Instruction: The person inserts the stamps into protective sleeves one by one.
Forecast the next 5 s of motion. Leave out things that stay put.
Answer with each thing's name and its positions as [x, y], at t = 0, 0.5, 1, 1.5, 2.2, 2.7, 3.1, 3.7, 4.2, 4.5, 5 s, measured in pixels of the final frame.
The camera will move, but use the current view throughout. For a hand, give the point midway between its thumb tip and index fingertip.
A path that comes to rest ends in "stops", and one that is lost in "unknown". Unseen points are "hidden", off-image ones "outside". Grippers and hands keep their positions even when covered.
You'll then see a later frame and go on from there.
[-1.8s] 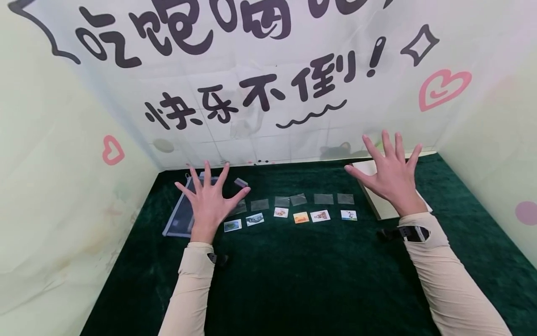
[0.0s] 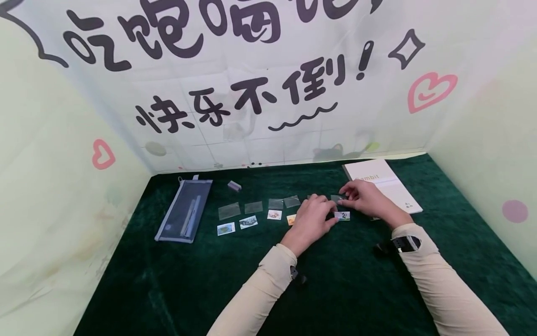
white and blue-green stamp: [342, 216] [344, 217] [332, 202] [307, 193] [309, 195] stops
clear plastic sleeve: [337, 199] [338, 200] [340, 200] [322, 194] [322, 194] stops
left hand: [340, 216] [341, 218] [336, 203] [308, 193] [309, 197] [309, 197] [309, 197] [310, 196] [310, 197] stops
right hand: [342, 198] [341, 199] [340, 197] [327, 196] stops

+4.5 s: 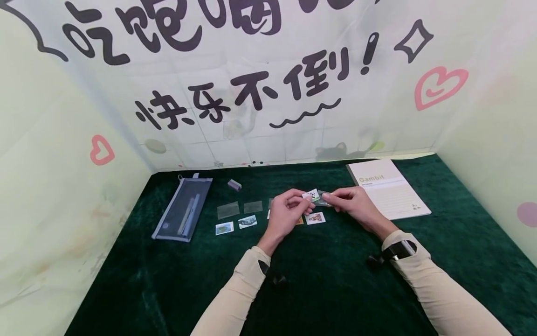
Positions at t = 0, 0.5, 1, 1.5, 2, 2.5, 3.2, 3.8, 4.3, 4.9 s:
white and blue-green stamp: [311, 196] [313, 197] [314, 198] [314, 199] [315, 200] [315, 201] [315, 201] [319, 200] stops

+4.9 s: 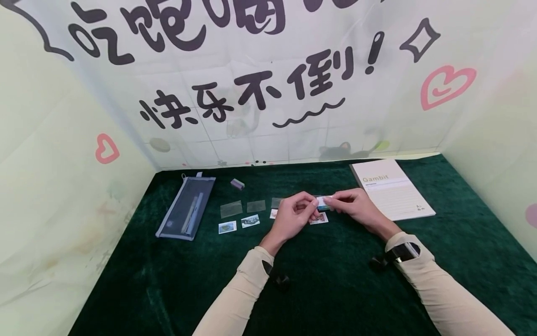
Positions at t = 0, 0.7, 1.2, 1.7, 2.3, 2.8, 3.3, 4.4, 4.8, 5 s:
white and blue-green stamp: [324, 203] [334, 204] [345, 211] stops
clear plastic sleeve: [325, 203] [335, 203] [346, 211] stops
white stamp with dark red picture: [319, 218] [319, 218] [319, 218] [318, 217] [321, 218] [315, 208] [306, 192] [303, 189] stops
clear plastic sleeve: hidden [321, 201] [321, 201] [321, 201] [321, 201] [320, 200] [319, 191] stops
left hand: [320, 204] [322, 203] [319, 215] [319, 217] [319, 215] [313, 203] [303, 191] [298, 188] stops
right hand: [329, 201] [336, 198] [346, 208] [342, 205] [325, 200] [325, 198] [325, 190] stops

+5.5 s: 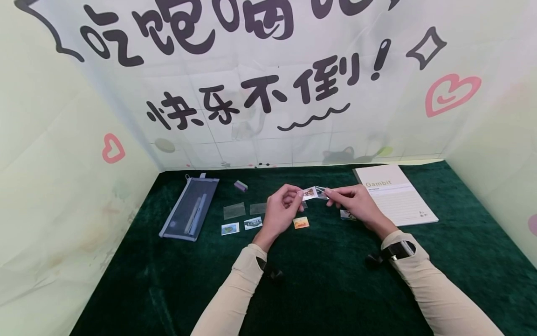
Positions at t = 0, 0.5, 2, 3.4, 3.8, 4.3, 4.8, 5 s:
white stamp with dark red picture: [309, 193] [310, 194] [315, 198] [321, 208] [324, 213] stops
clear plastic sleeve: [321, 193] [321, 193] [318, 198] [322, 208] [325, 213] [320, 214] stops
left hand: [304, 193] [305, 194] [310, 200] [308, 196] [306, 202] [305, 223] stops
right hand: [328, 194] [327, 193] [323, 198] [324, 205] [327, 210] [327, 208] [305, 203] [301, 203]

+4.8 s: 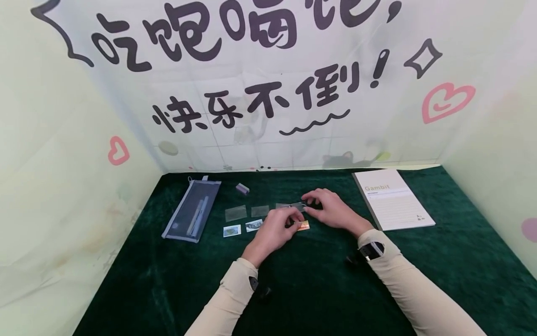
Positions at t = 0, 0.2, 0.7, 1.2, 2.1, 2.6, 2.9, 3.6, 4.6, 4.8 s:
orange stamp: [303, 226] [303, 226] [300, 218] [293, 201] [296, 204] [296, 204] [297, 204] [297, 205] [299, 208] [301, 208]
clear plastic sleeve: [298, 207] [298, 205] [306, 208] [308, 203] [308, 205] stops
left hand: [304, 223] [305, 222] [300, 212] [290, 199] [294, 201] [293, 201] [293, 201] [294, 202] [297, 204] [298, 205]

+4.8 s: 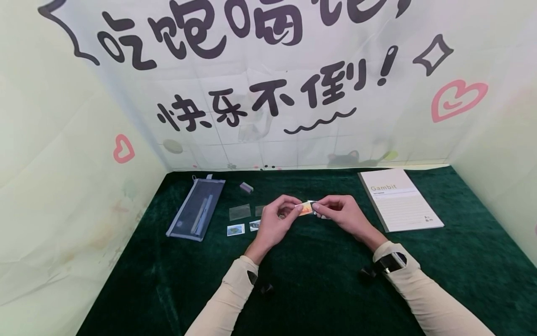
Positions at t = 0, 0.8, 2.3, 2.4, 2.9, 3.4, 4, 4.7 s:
small white stamp with red picture: [290, 219] [290, 219] [290, 219] [290, 219] [290, 219] [286, 218] [282, 206] [281, 201]
left hand: [303, 205] [303, 208] [306, 212] [306, 213] [296, 209] [286, 216] [279, 204] [277, 198]
right hand: [317, 207] [316, 208] [314, 210] [314, 209] [316, 207] [314, 206] [312, 210] [291, 213]

